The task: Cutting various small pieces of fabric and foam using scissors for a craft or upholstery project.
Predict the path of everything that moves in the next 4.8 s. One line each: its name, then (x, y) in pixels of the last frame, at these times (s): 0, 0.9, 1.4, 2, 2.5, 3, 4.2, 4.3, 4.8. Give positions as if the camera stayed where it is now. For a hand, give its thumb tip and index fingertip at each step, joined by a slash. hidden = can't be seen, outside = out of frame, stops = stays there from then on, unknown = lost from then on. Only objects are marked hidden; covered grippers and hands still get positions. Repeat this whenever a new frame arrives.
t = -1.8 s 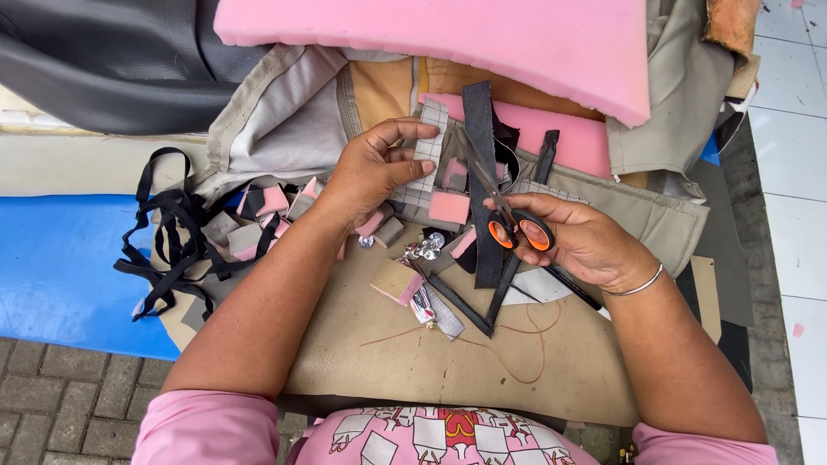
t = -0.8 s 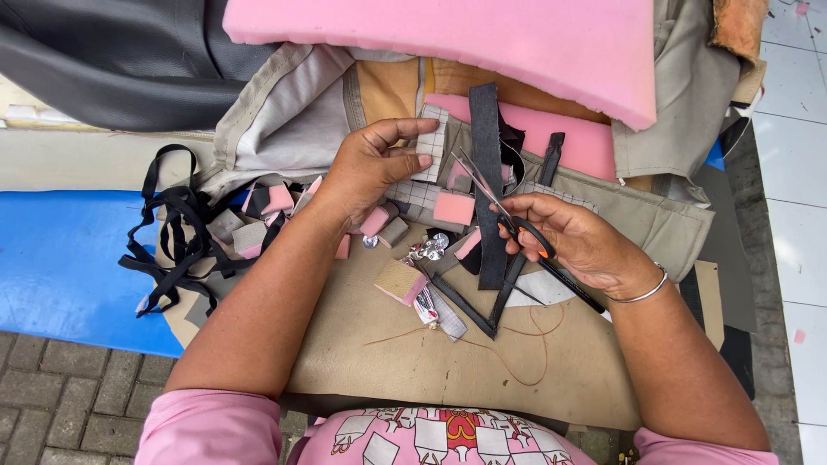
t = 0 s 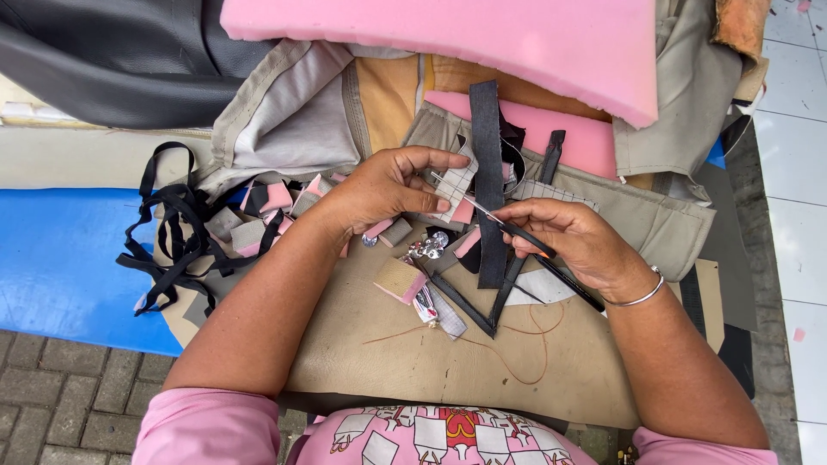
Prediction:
orange and black scissors: (494, 217) (519, 199) (526, 196) stops
short grey checked fabric strip: (456, 181) (427, 145) (413, 128) (461, 138) (446, 194) (455, 196) (451, 181) (453, 182) (471, 145)
pink foam square with black backing: (463, 212) (463, 212) (437, 206) (457, 178) (453, 177) (464, 158) (453, 158) (454, 160) (464, 173)
left hand: (443, 214)/(456, 167) (431, 160)/(429, 121) (413, 135)/(412, 102) (449, 149)/(463, 137) (455, 166)/(457, 144) (447, 147)/(462, 158) (454, 168)/(450, 137) (456, 171)/(452, 142) (465, 188)/(467, 150)
right hand: (515, 241)/(497, 215) (541, 227)/(536, 193) (442, 217)/(420, 206) (468, 186)/(465, 147) (453, 198)/(450, 151) (475, 176)/(470, 146) (466, 173)/(469, 178) (468, 172)/(474, 179) (501, 152)/(487, 162)

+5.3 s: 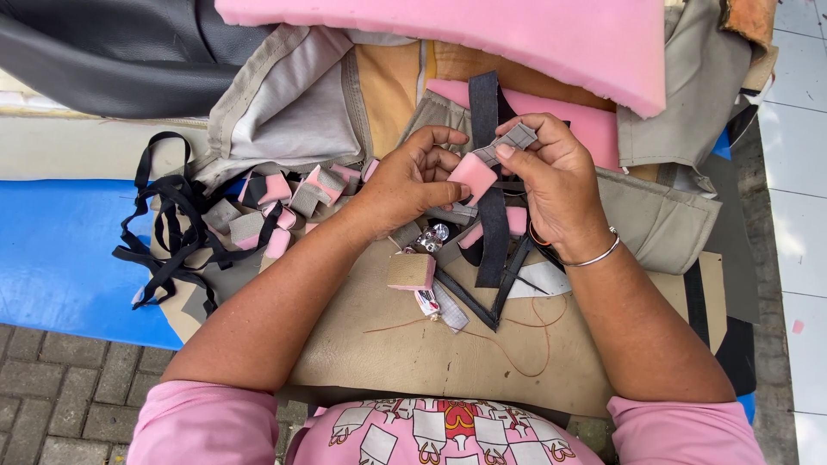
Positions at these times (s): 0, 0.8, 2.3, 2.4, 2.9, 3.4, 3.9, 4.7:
short grey checked fabric strip: (505, 145) (468, 167) (451, 173) (454, 171) (456, 175) (433, 150) (392, 115) (449, 183)
pink foam square with black backing: (472, 177) (459, 149) (458, 139) (461, 143) (457, 148) (429, 116) (382, 77) (452, 146)
white and red glue tube: (428, 301) (428, 301) (428, 301) (428, 301) (428, 301) (428, 301) (422, 279) (513, 126)
tan-topped pink foam block: (411, 271) (411, 271) (411, 271) (411, 271) (411, 271) (411, 271) (394, 269) (382, 272)
left hand: (469, 195)/(465, 141) (470, 161)/(455, 145) (447, 151)/(440, 116) (455, 156)/(450, 112) (459, 159)/(454, 128) (421, 116)/(416, 95) (367, 80)/(367, 58) (443, 137)/(451, 123)
right hand: (500, 148)/(506, 126) (481, 162)/(478, 141) (467, 179)/(463, 171) (467, 175)/(467, 172) (471, 172)/(473, 172) (552, 220)/(541, 213) (408, 325)/(420, 293) (473, 158)/(475, 134)

